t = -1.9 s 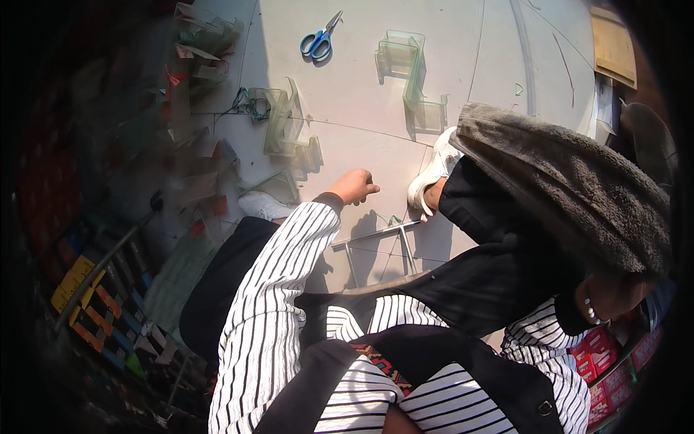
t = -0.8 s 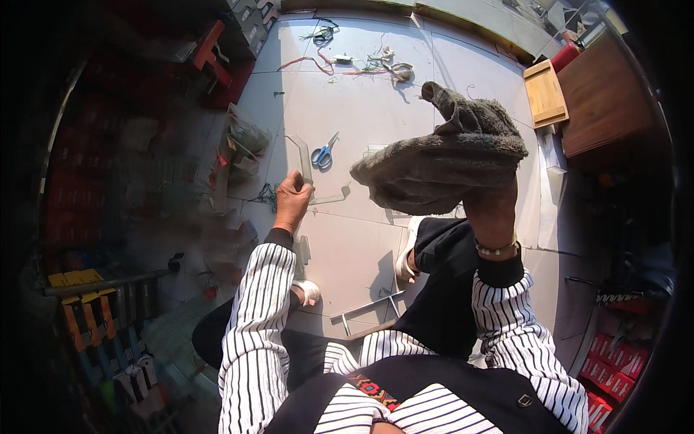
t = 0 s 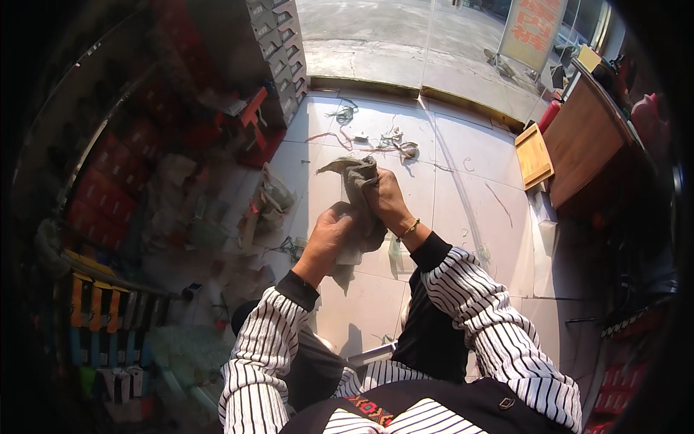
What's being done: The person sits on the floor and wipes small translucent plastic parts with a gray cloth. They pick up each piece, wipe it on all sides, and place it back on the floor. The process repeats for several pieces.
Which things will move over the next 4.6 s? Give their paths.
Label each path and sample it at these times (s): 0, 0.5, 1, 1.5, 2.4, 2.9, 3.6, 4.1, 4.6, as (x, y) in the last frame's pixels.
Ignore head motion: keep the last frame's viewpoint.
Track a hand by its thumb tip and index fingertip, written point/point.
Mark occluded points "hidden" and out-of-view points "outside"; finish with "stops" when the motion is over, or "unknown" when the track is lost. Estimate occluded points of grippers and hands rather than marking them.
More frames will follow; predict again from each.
gray cloth: (357, 201) (341, 181) (343, 179) (322, 190) (340, 179) (350, 173) (343, 196) (355, 197) (341, 205)
bent translucent plastic stand: (325, 222) (325, 216) (335, 216) (336, 233) (341, 229) (343, 229) (321, 207) (350, 219) (339, 197)
left hand: (353, 207)/(359, 209) (331, 213)/(333, 215) (345, 214)/(347, 211) (340, 218)/(339, 202) (349, 221)/(350, 215) (349, 222)/(352, 219) (336, 215)/(334, 211) (344, 227)/(340, 230) (332, 218)/(336, 220)
right hand: (357, 177)/(352, 176) (341, 191)/(333, 159) (340, 174)/(342, 165) (326, 185)/(321, 177) (346, 180)/(345, 170) (351, 186)/(354, 171) (339, 190)/(335, 178) (361, 181)/(358, 172) (340, 198)/(333, 198)

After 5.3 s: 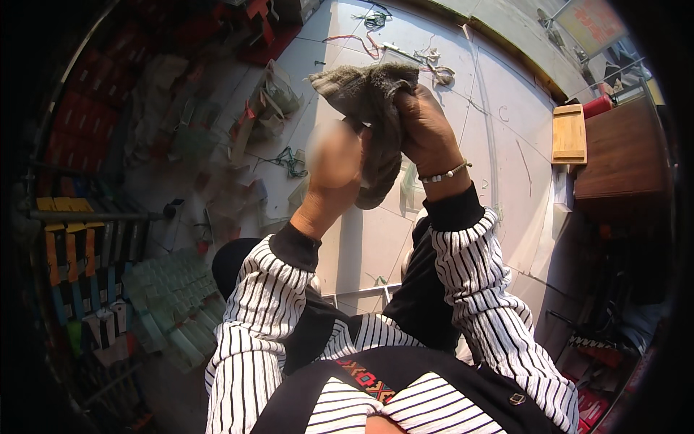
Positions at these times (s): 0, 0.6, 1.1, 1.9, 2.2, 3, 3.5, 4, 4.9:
gray cloth: (372, 111) (371, 124) (330, 141) (348, 186) (360, 150) (306, 137) (348, 147) (375, 109) (302, 130)
bent translucent plastic stand: (388, 81) (387, 76) (365, 98) (355, 81) (334, 90) (233, 111) (256, 119) (294, 144) (295, 118)
left hand: (367, 130)/(365, 136) (357, 119)/(362, 134) (273, 103)/(282, 97) (357, 110)/(362, 118) (288, 91)/(319, 74) (204, 105)/(244, 93) (220, 92)/(266, 85) (264, 100)/(297, 97) (269, 98)/(296, 76)
right hand: (384, 84)/(369, 77) (377, 93)/(364, 94) (324, 145)/(312, 144) (338, 149)/(337, 152) (354, 135)/(345, 129) (298, 148)/(293, 135) (344, 112)/(330, 114) (383, 121)/(369, 93) (307, 142)/(318, 126)

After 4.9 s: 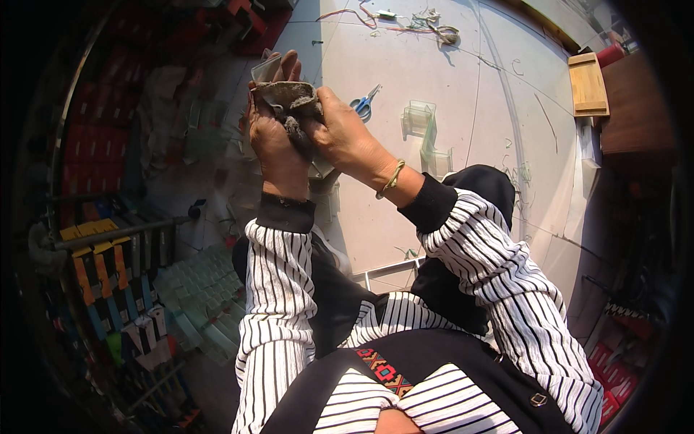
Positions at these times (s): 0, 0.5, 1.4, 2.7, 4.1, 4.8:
gray cloth: (295, 109) (311, 96) (319, 87) (369, 60) (350, 77) (377, 66)
bent translucent plastic stand: (282, 98) (294, 101) (291, 88) (365, 126) (344, 98) (373, 99)
left hand: (250, 85)/(275, 58) (266, 90)/(314, 59) (293, 89)/(316, 69) (352, 105)/(357, 114) (329, 101)/(331, 107) (367, 125)/(366, 121)
right hand: (301, 119)/(311, 102) (302, 109)/(319, 88) (314, 102)/(325, 87) (356, 51)/(360, 30) (333, 75)/(326, 81) (405, 30)/(397, 28)

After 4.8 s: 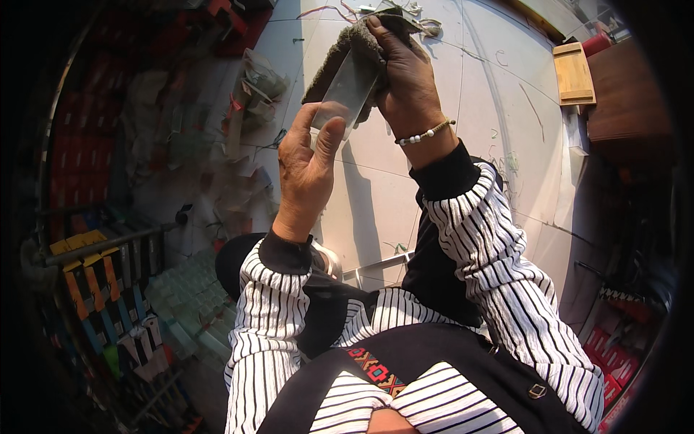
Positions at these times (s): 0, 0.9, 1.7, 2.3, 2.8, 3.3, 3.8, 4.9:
gray cloth: (352, 60) (338, 60) (301, 96) (328, 76) (304, 103) (277, 103) (284, 104) (311, 75)
bent translucent plastic stand: (349, 92) (352, 85) (279, 54) (291, 47) (281, 49) (289, 45) (292, 48) (253, 78)
left hand: (343, 119)/(343, 116) (345, 134)/(338, 121) (301, 111)/(226, 55) (335, 112)/(312, 82) (273, 95)/(277, 75) (270, 107)/(263, 68) (264, 107)/(261, 77) (257, 105)/(270, 92)
right hand: (380, 20)/(372, 19) (379, 18)/(362, 16) (296, 82)/(282, 82) (326, 49)/(315, 71) (295, 79)/(288, 82) (268, 125)/(261, 104) (278, 110)/(268, 94) (314, 62)/(304, 66)

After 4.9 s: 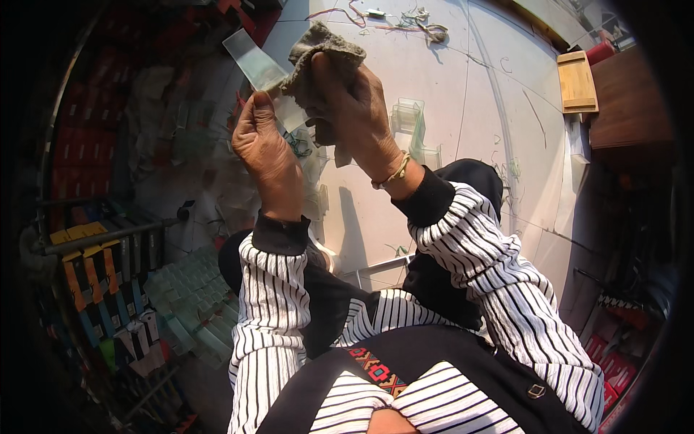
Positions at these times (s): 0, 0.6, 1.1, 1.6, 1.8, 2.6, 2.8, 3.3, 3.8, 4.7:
gray cloth: (321, 74) (307, 95) (329, 97) (312, 111) (331, 85) (310, 107) (312, 114) (301, 109) (318, 100) (308, 72)
bent translucent plastic stand: (264, 74) (266, 72) (350, 117) (288, 48) (348, 82) (313, 43) (308, 39) (289, 57) (277, 77) (252, 102)
left hand: (266, 100)/(279, 89) (328, 122)/(327, 108) (368, 171)/(379, 156) (305, 129)/(303, 114) (339, 148)/(337, 133) (297, 121)/(232, 71) (298, 121)/(237, 71) (271, 112)/(270, 103) (298, 119)/(301, 110) (266, 96)/(298, 68)
right hand: (324, 60)/(314, 65) (297, 78)/(301, 85) (322, 66)/(308, 79) (312, 85)/(295, 87) (345, 47)/(327, 50) (305, 95)/(290, 90) (303, 92)/(289, 84) (276, 124)/(277, 111) (305, 82)/(299, 83) (309, 48)/(302, 69)

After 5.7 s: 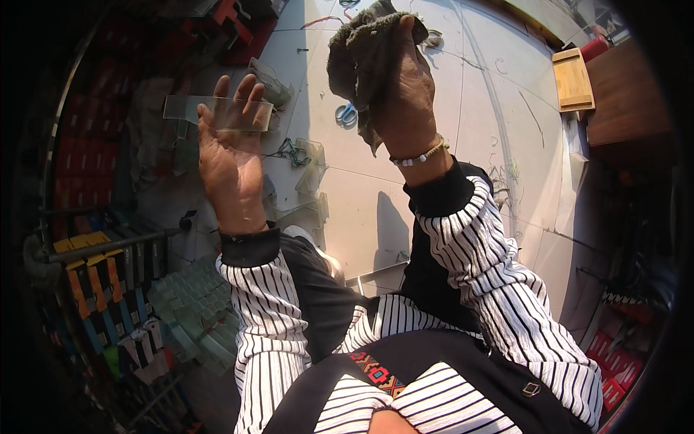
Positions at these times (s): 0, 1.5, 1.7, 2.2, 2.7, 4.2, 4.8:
gray cloth: (363, 63) (317, 137) (330, 114) (275, 107) (292, 115) (305, 108) (268, 127)
bent translucent plastic stand: (220, 113) (300, 113) (245, 107) (249, 107) (255, 110) stops
left hand: (197, 107)/(231, 80) (422, 169)/(420, 104) (280, 121)/(272, 69) (202, 127)/(226, 87) (234, 120)/(256, 92) (231, 107)/(259, 104) (231, 122)/(257, 105)
right hand: (404, 28)/(369, 31) (308, 80)/(310, 88) (335, 59)/(314, 78) (277, 116)/(272, 85) (293, 94)/(284, 77) (307, 106)/(308, 87) (270, 149)/(268, 117)

